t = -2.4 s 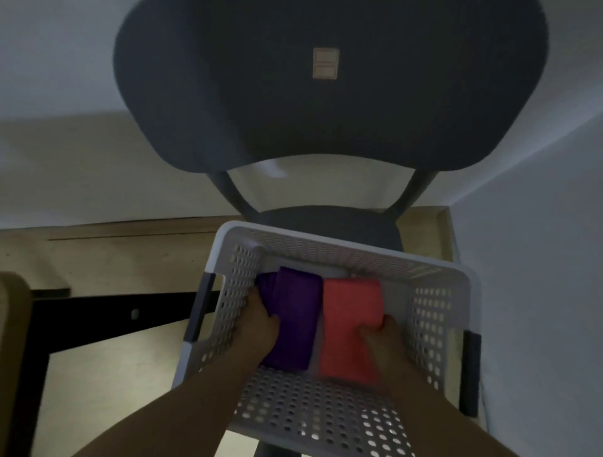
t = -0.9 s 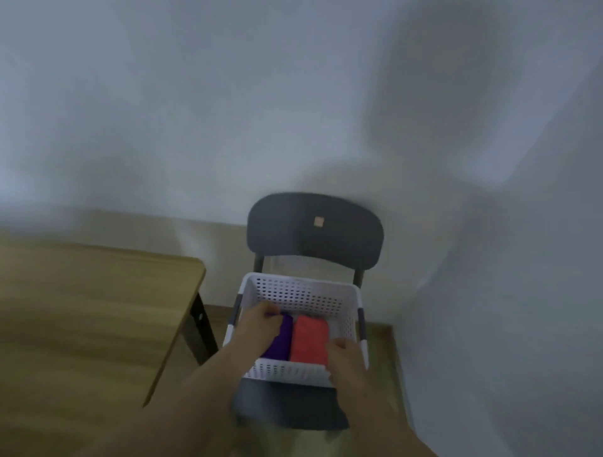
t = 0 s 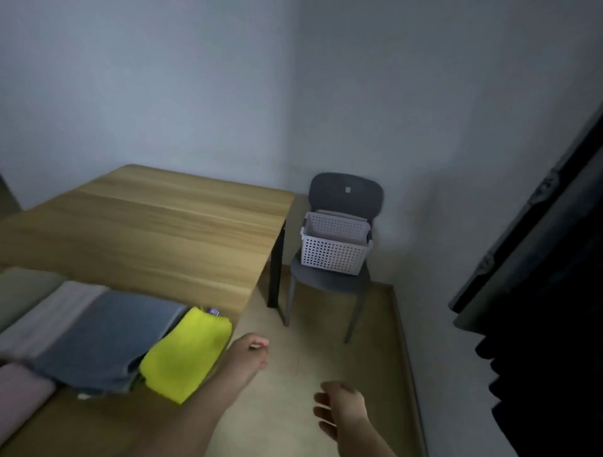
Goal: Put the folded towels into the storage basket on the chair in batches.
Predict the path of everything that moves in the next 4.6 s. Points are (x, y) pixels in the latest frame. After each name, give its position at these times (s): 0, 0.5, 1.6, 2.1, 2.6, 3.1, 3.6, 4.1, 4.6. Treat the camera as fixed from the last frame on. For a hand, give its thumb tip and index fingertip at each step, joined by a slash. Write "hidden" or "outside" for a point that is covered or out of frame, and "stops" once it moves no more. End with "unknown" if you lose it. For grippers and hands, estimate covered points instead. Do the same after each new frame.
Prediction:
purple folded towel with loop: hidden outside outside outside outside outside (363, 361) (343, 235) (338, 203)
plain pink folded towel: (19, 396) (19, 396) outside outside outside outside (422, 409) (382, 282) (367, 232)
left hand: (263, 354)/(269, 348) outside outside outside/(6, 448) outside outside/(311, 425) (352, 314)/(356, 293) (331, 223)/(338, 224) (334, 205)/(327, 197)
right hand: (323, 389)/(320, 391) outside outside outside outside outside (427, 389)/(432, 390) (389, 253)/(392, 254) (373, 209)/(376, 209)

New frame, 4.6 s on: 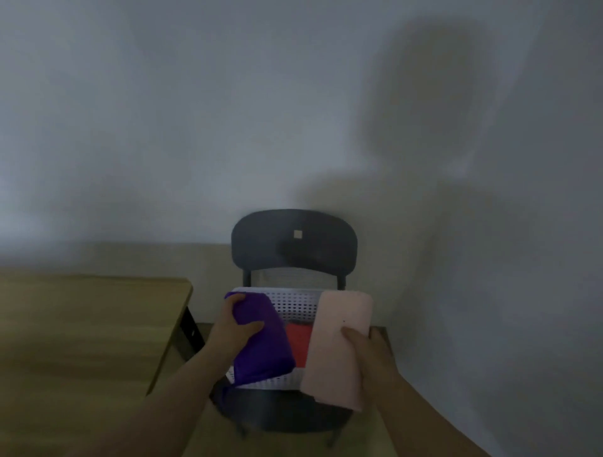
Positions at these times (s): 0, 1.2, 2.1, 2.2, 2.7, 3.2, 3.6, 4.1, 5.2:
plain pink folded towel: (337, 349) (296, 352) (294, 346) (295, 348) (296, 352) (295, 338) (295, 338) (295, 338) hidden
left hand: (262, 321)/(248, 297) (248, 339)/(254, 324) (271, 354)/(272, 328) (271, 356)/(268, 330) (270, 364)/(270, 336) (268, 312)/(268, 310) (290, 340)/(293, 334) outside unknown
right hand: (342, 327)/(349, 328) (297, 341)/(296, 338) (292, 342)/(291, 322) (285, 354)/(283, 331) (285, 375)/(282, 337) (293, 330)/(300, 323) (330, 352)/(328, 356) outside unknown

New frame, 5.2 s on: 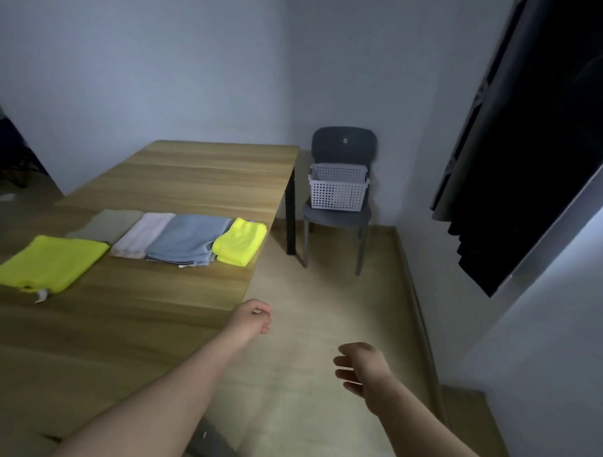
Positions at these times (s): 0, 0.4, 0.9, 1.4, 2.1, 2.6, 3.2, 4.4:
yellow folded towel: (33, 261) (33, 261) (33, 261) (32, 260) (50, 283) (93, 304) (146, 303) (349, 235)
yellow folded towel with white tag: (69, 265) (69, 265) (66, 258) (80, 274) (85, 277) (119, 311) (176, 330) (389, 246)
left hand: (262, 319)/(271, 310) (175, 296)/(181, 292) (80, 279)/(72, 261) (66, 276)/(66, 266) (63, 295)/(67, 277) (88, 301)/(69, 296) (153, 299)/(155, 296) (355, 228)/(345, 231)
right hand: (341, 351)/(337, 352) (229, 315)/(224, 317) (148, 301)/(147, 302) (147, 306)/(144, 305) (92, 295)/(110, 277) (116, 306)/(153, 296) (178, 328)/(196, 324) (392, 240)/(397, 240)

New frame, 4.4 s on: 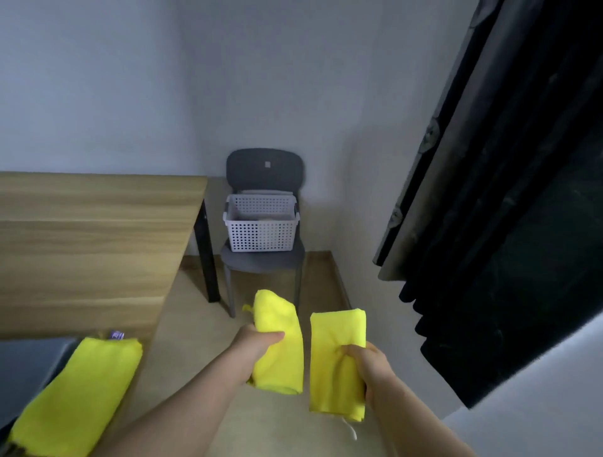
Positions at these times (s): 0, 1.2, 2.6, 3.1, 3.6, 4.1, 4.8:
yellow folded towel: (278, 342) (242, 200) (245, 222) (245, 233) (244, 228) (244, 229) (245, 215)
yellow folded towel with white tag: (337, 364) (278, 194) (269, 220) (268, 227) (267, 220) (267, 224) (265, 216)
left hand: (286, 332)/(272, 329) (244, 191)/(234, 196) (241, 218)/(243, 221) (240, 228)/(231, 225) (252, 233)/(251, 221) (247, 233)/(250, 220) (249, 198)/(246, 197)
right hand: (340, 348)/(346, 345) (279, 195)/(286, 201) (272, 222)/(272, 223) (271, 227)/(276, 229) (263, 231)/(260, 219) (261, 236)/(256, 224) (263, 204)/(268, 204)

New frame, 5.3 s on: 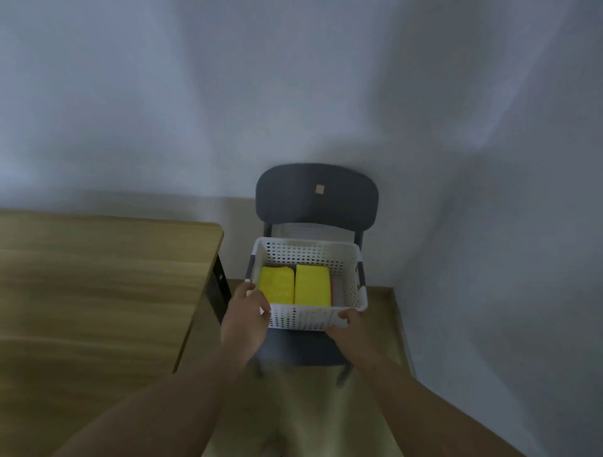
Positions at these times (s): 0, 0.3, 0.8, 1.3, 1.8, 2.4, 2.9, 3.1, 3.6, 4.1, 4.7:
left hand: (265, 307)/(266, 309) (297, 411)/(303, 403) outside unknown
right hand: (326, 326)/(334, 316) (372, 426)/(377, 414) outside unknown

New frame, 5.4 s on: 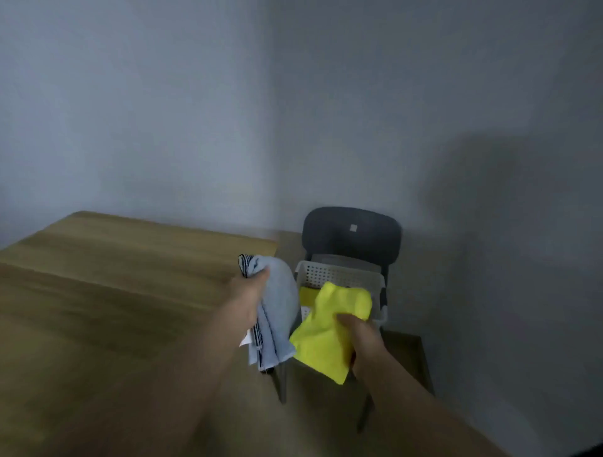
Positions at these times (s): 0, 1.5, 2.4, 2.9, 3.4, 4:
blue-gray folded towel: (270, 311) (324, 299) (316, 302) (314, 304) (317, 306) (320, 295)
yellow folded towel with blue label: (331, 330) (367, 300) (354, 312) (354, 311) (359, 306) (358, 301)
left hand: (270, 266)/(267, 278) (308, 298)/(305, 313) (334, 313)/(335, 296) (332, 303)/(334, 291) (335, 317)/(335, 304) (337, 292)/(333, 282)
right hand: (335, 318)/(338, 314) (366, 286)/(370, 290) (361, 306)/(360, 308) (361, 303)/(370, 294) (353, 310)/(349, 289) (352, 293)/(361, 285)

